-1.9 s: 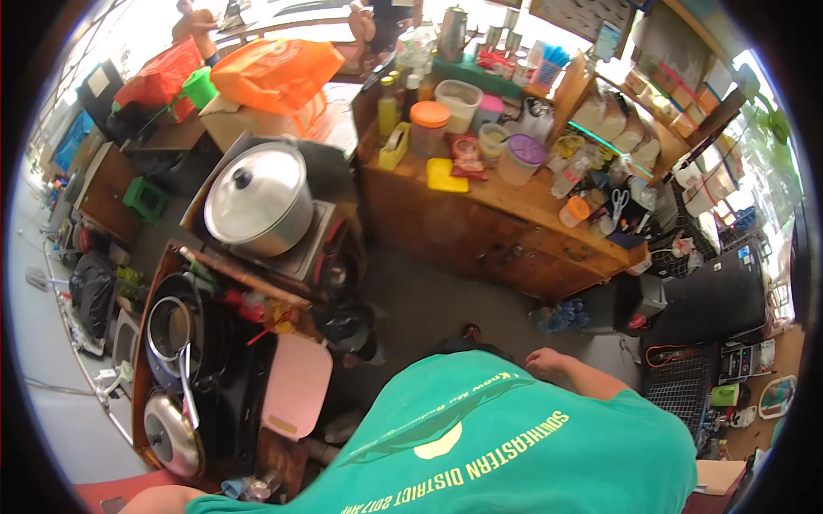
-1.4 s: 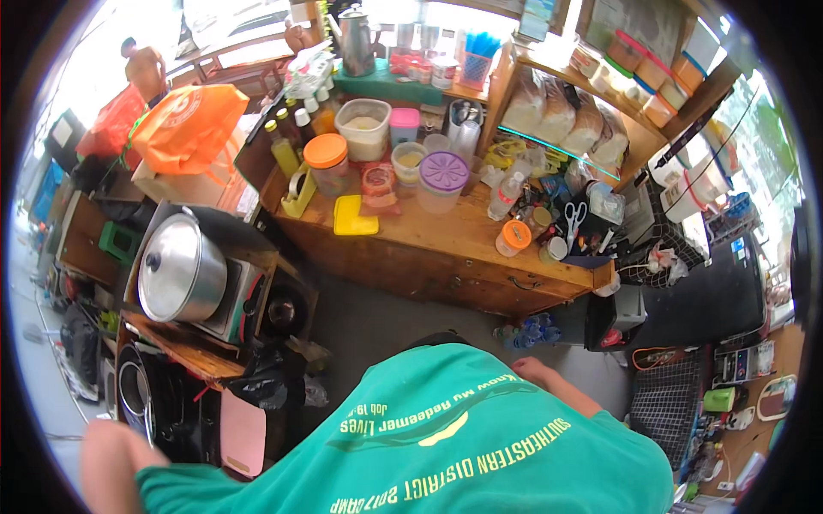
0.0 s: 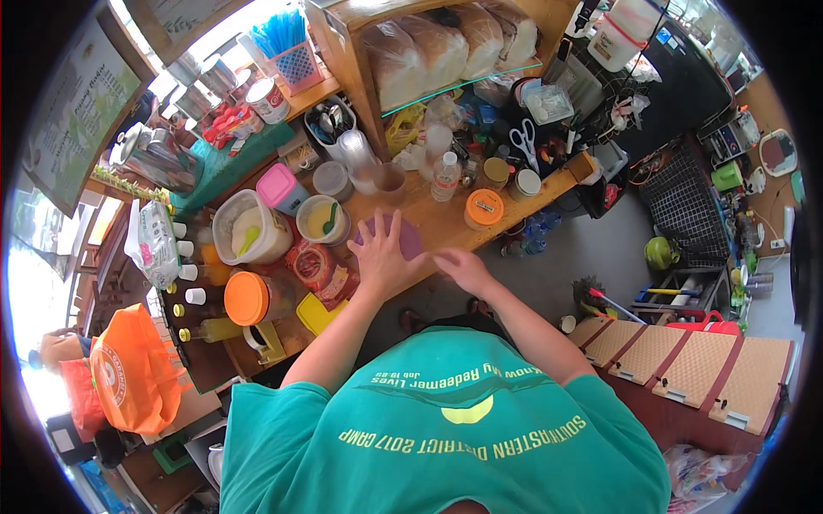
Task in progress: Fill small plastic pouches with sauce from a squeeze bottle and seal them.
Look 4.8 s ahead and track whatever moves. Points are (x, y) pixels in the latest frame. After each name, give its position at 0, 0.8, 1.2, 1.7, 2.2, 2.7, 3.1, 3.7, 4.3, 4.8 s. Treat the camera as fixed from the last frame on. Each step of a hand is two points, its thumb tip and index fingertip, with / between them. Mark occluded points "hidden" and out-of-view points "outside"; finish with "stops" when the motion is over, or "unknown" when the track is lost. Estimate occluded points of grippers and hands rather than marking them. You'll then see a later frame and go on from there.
purple-lidded plastic container: (390, 240) (406, 341) (482, 495) outside outside outside stops
left hand: (423, 257)/(396, 212) (445, 360)/(390, 341) (503, 485)/outside outside outside outside outside (451, 390)/(447, 389) (451, 324)/(445, 319) (453, 363)/(442, 359)
right hand: (438, 263)/(438, 257) (419, 340)/(395, 309) (441, 412)/(433, 409) (424, 401)/(419, 392) (443, 415)/(429, 406) (440, 386)/(429, 375) (474, 352)/(468, 339) (529, 275)/(526, 265) (496, 245)/(490, 241) (448, 293)/(430, 272)

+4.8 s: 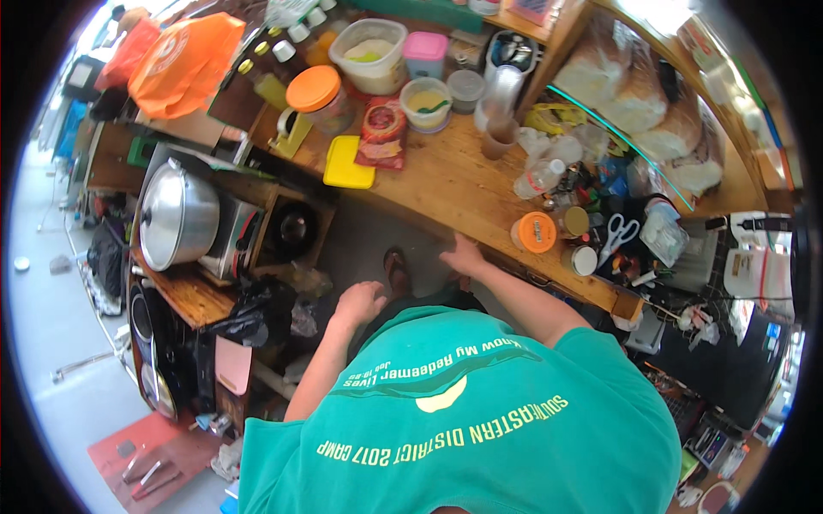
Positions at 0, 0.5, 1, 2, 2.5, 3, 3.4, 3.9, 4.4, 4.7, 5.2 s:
squeeze bottle of orange sauce: hidden hidden hidden (366, 197) (373, 252) (475, 289) (467, 174) (476, 176) stops
wooden cabinet door: (366, 209) (364, 224) (332, 223) (321, 242) (325, 235) (363, 194) stops
left hand: (383, 299)/(381, 288) (387, 296)/(370, 283) (331, 308)/(308, 299) (318, 324)/(294, 322) (342, 316)/(315, 297) (464, 276)/(459, 239) (472, 180)/(447, 157) (437, 198)/(408, 168) (395, 234)/(392, 208) (391, 250)/(392, 227) (392, 262)/(394, 247)
right hand: (443, 255)/(451, 229) (415, 317)/(409, 296) (391, 288)/(390, 280) (375, 197)/(381, 189) (392, 257)/(405, 240) (458, 301)/(489, 268) (664, 318)/(658, 321) (695, 312)/(688, 314) (687, 322)/(681, 322) (676, 320)/(671, 319) (564, 343)/(561, 345)

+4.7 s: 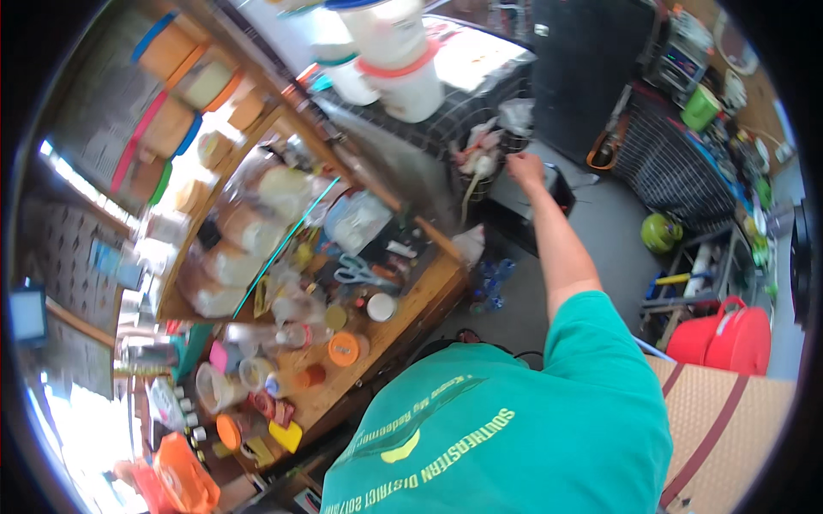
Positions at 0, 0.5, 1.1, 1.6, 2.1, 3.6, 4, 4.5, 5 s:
left hand: (362, 430)/(348, 420) (380, 428)/(372, 420) (375, 428)/(370, 423) (383, 440)/(381, 433) (395, 442)/(394, 436) (405, 401)/(404, 398) (448, 339)/(438, 329) (506, 267)/(491, 259) (544, 192)/(533, 182)
right hand: (508, 156)/(508, 161) (511, 298)/(514, 300) (503, 353)/(508, 350) (437, 335)/(441, 324) (361, 218)/(362, 205) (545, 321)/(549, 309) (518, 158)/(525, 133) (531, 118)/(533, 118) (504, 136)/(503, 131)

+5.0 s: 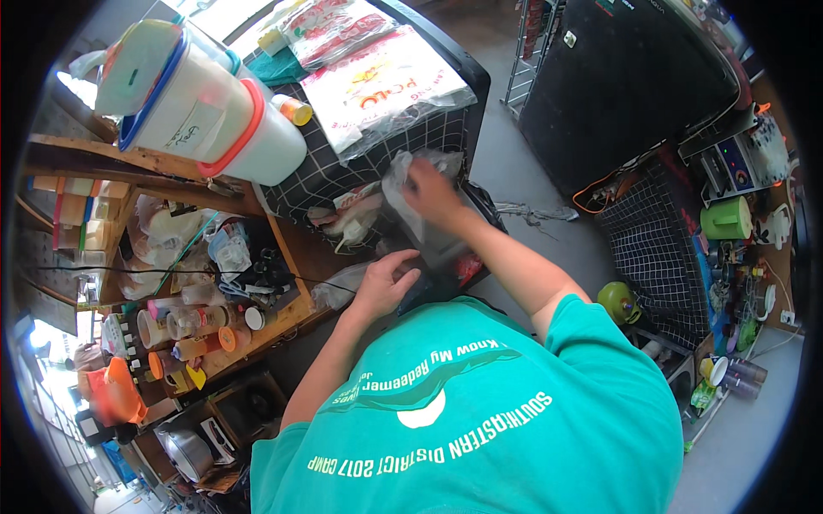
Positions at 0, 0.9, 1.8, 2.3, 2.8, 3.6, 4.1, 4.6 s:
pack of small plastic pouches: hidden (352, 218) (356, 203) (338, 202) (319, 243) (323, 244) (327, 233) (323, 239)
left hand: (417, 275)/(415, 254) (377, 225)/(370, 208) (336, 204)/(334, 206) (315, 211)/(319, 211) (296, 258)/(297, 259) (304, 262)/(304, 263) (310, 249)/(310, 251) (308, 255)/(310, 257)
right hand: (405, 185)/(408, 178) (430, 184)/(422, 173) (426, 204)/(412, 187) (425, 202)/(420, 179) (372, 210)/(370, 199) (385, 236)/(380, 213) (401, 243)/(386, 227) (397, 247)/(385, 230)

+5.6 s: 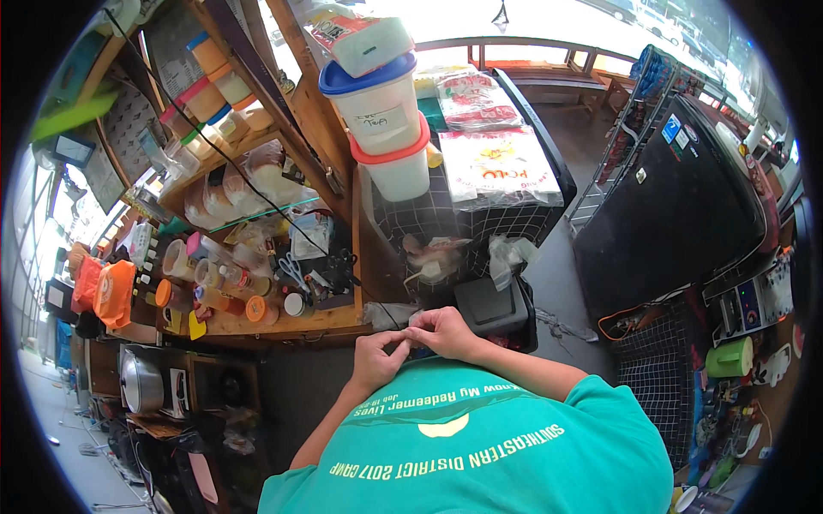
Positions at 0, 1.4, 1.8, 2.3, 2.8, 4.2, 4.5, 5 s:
pack of small plastic pouches: (414, 332) (369, 352) (297, 366) (220, 379) (194, 373) (258, 314) (247, 314) (247, 314)
single small clear plastic pouch: hidden hidden hidden hidden hidden (195, 349) (211, 356) (207, 361)
left hand: (409, 342)/(409, 332) (363, 357)/(360, 354) (293, 377)/(296, 367) (217, 390)/(220, 381) (186, 379)/(187, 374) (191, 347)/(193, 344) (204, 362)/(208, 350) (200, 365)/(204, 356)
right hand: (407, 332)/(409, 335) (372, 349)/(378, 354) (294, 370)/(301, 372) (234, 384)/(213, 361) (207, 374)/(189, 362) (254, 323)/(268, 319) (208, 370)/(214, 364) (207, 371)/(211, 372)

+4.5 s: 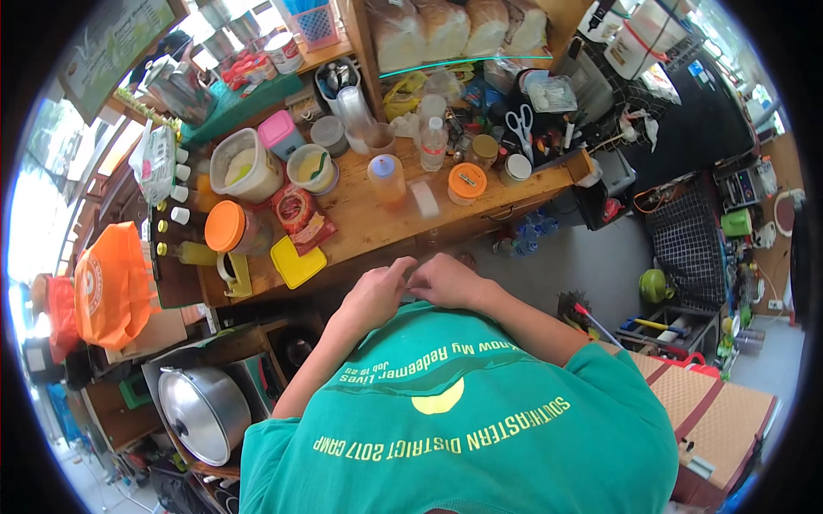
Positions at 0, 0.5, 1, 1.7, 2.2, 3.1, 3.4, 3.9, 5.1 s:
single small clear plastic pouch: (414, 274) (422, 282) (443, 272) (525, 249) (571, 255) (573, 244) (566, 246) (515, 240) (439, 222)
left hand: (402, 290)/(412, 264) (409, 294)/(421, 271) (446, 281)/(443, 272) (517, 257)/(508, 255) (566, 253)/(555, 252) (571, 249)/(560, 247) (564, 249)/(554, 248) (515, 243)/(503, 239) (438, 227)/(433, 223)
right hand: (412, 300)/(410, 288) (423, 300)/(422, 300) (441, 265)/(445, 274) (530, 262)/(535, 257) (568, 264)/(577, 242) (575, 265)/(581, 244) (569, 262)/(573, 242) (517, 254)/(513, 234) (446, 240)/(440, 218)

